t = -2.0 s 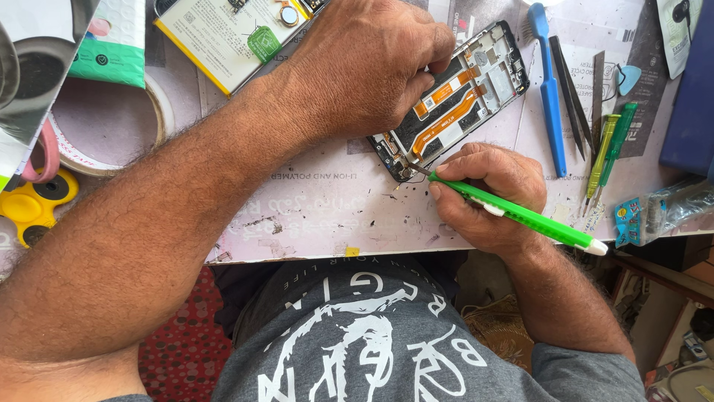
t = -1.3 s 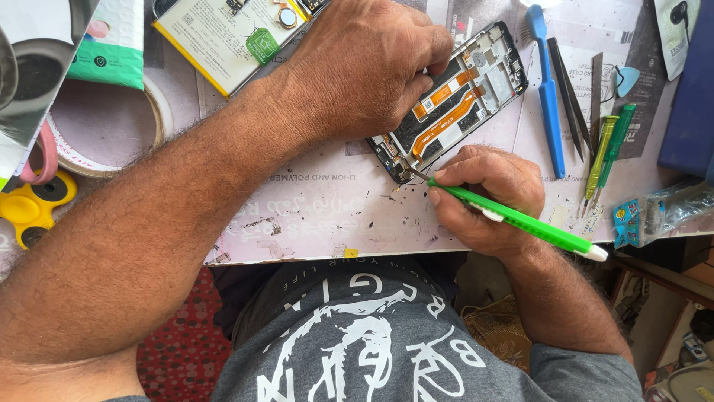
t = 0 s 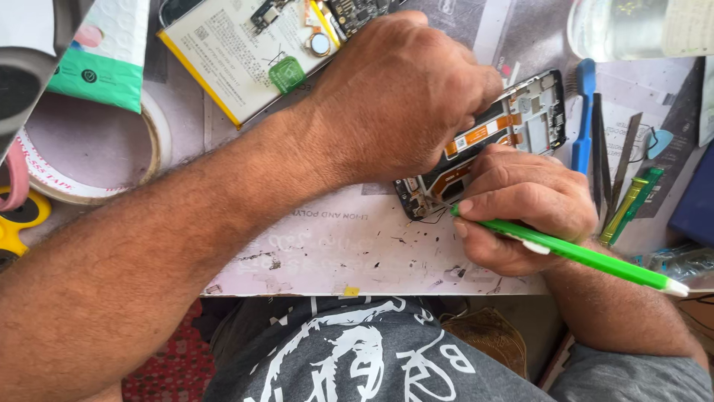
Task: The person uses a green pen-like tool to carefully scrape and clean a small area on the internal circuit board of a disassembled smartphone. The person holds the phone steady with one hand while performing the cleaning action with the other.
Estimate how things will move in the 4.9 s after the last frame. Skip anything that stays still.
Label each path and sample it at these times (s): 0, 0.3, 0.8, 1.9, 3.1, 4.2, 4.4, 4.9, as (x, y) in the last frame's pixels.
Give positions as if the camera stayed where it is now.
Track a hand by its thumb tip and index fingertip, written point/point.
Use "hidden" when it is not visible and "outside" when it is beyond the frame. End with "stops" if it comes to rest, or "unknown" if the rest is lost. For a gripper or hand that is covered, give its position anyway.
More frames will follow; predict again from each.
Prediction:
green pen-like scraping tool: (567, 250) (553, 244) (547, 243) (500, 302) (563, 252) stops
left hand: (475, 102)/(470, 107) (469, 105)/(467, 108) (464, 130)/(463, 126) (436, 226)/(435, 222) (474, 105)/(482, 85) (478, 109)/(474, 96) (477, 106)/(478, 92) (476, 105)/(479, 92)
right hand: (460, 213)/(472, 207) (449, 210)/(464, 200) (452, 220)/(468, 208) (433, 289)/(441, 279) (446, 211)/(466, 200) stops

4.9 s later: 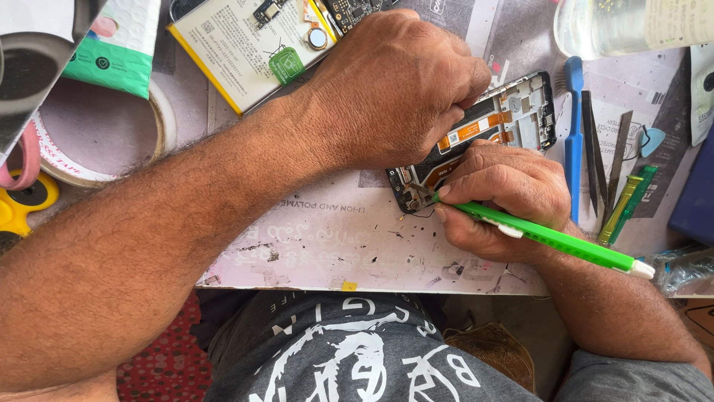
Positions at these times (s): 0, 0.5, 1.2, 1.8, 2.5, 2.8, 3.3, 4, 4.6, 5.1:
left hand: (464, 108)/(467, 96) (464, 106)/(461, 99) (463, 108)/(460, 100) stops

